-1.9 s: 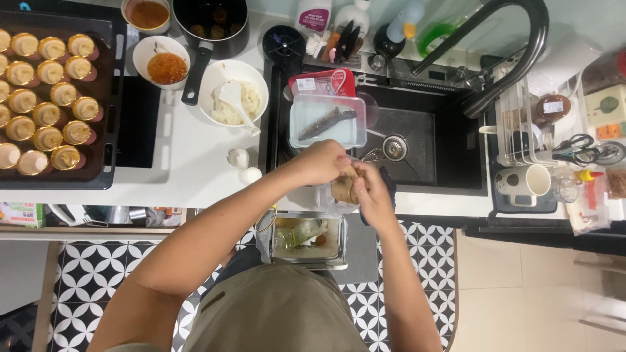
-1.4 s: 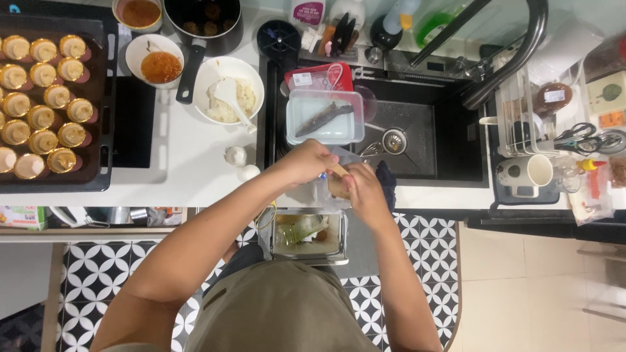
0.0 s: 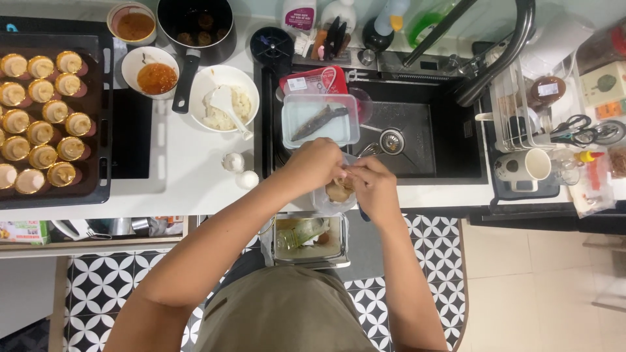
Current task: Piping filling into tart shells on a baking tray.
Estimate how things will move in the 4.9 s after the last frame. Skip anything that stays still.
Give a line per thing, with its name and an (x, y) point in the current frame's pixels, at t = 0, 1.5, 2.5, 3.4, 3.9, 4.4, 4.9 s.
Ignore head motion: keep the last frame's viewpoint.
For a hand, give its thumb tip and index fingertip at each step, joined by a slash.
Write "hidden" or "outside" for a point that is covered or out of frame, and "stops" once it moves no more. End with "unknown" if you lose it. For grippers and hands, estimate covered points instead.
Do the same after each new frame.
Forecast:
crumpled tan filling pouch with blue label: (342, 177) (353, 170) (363, 170) (365, 172) (350, 163) (347, 291) (329, 309)
left hand: (345, 177)/(340, 165) (349, 164)/(350, 163) (362, 157)/(360, 156) (364, 163)/(363, 162) (343, 142)/(338, 144) (334, 253)/(336, 253) (322, 289)/(322, 285)
right hand: (353, 175)/(347, 166) (344, 182)/(345, 171) (356, 188)/(362, 180) (351, 187)/(355, 179) (375, 176)/(368, 172) (398, 177)/(383, 178) (395, 182)/(380, 183)

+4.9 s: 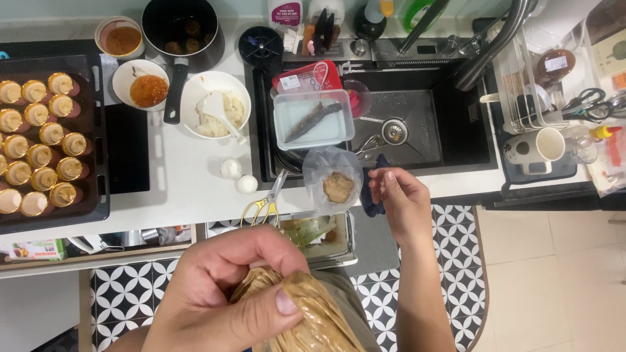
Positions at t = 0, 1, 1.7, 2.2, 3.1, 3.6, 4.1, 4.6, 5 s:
crumpled tan filling pouch with blue label: (301, 318) (343, 322) (341, 257) (340, 241) hidden hidden (355, 230) stops
left hand: (292, 297)/(297, 292) (334, 307)/(334, 309) (327, 248)/(321, 246) (333, 266)/(332, 248) (387, 103)/(375, 80) (462, 85)/(436, 86) (422, 116)/(411, 114) (443, 106)/(437, 99) (411, 98)/(412, 100)
right hand: (389, 173)/(374, 174) (427, 204)/(412, 200) (446, 208)/(431, 208) (451, 222)/(437, 226) (442, 106)/(437, 108) (427, 96)/(417, 100) (420, 98)/(413, 104) (417, 109)/(413, 109) (415, 106)/(415, 114)

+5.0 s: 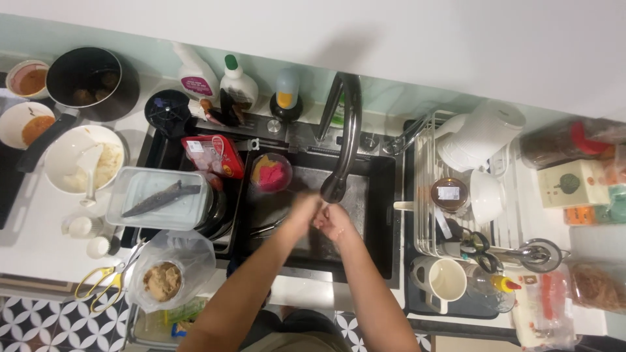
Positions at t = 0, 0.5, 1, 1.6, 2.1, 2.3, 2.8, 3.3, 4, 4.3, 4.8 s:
translucent piping bag with tan filling: (169, 274) (169, 274) (169, 274) (169, 274) (169, 274) (169, 274) (169, 274) (169, 274) (142, 289) (130, 290) outside
dark blue cloth: (238, 266) (238, 266) (238, 266) (310, 253) (312, 332) (310, 328) (267, 279) (238, 316) stops
left hand: (315, 189)/(317, 191) (306, 190)/(310, 183) (275, 230)/(270, 219) (307, 269)/(303, 254) (314, 286)/(324, 291) (302, 294)/(311, 294) outside/(242, 333) (154, 318)/(161, 309) (127, 309)/(119, 309) (106, 308)/(96, 307) outside
right hand: (320, 198)/(320, 206) (332, 219)/(333, 217) (323, 217)/(320, 203) (313, 280)/(309, 263) (337, 285)/(315, 285) (332, 286)/(318, 291) (266, 316)/(259, 287) (212, 263)/(224, 247) (172, 267)/(167, 263) (176, 270)/(162, 263) outside

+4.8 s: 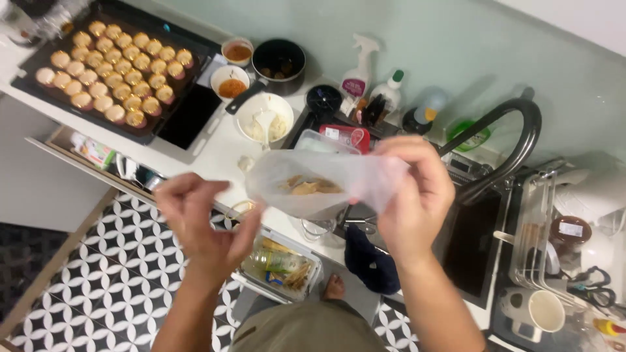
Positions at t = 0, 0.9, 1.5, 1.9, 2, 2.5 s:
translucent piping bag with tan filling: (318, 184) (345, 195) (357, 209) (334, 218) (335, 229) (368, 283)
left hand: (267, 207)/(239, 183) (328, 193)/(327, 163) (329, 198)/(363, 212) (334, 249)/(336, 207) (335, 255)/(332, 208) (282, 248)/(288, 237)
right hand: (392, 162)/(383, 161) (359, 177)/(351, 153) (374, 160)/(374, 180) (347, 201)/(340, 217) (350, 206)/(343, 222) (397, 275)/(387, 284)

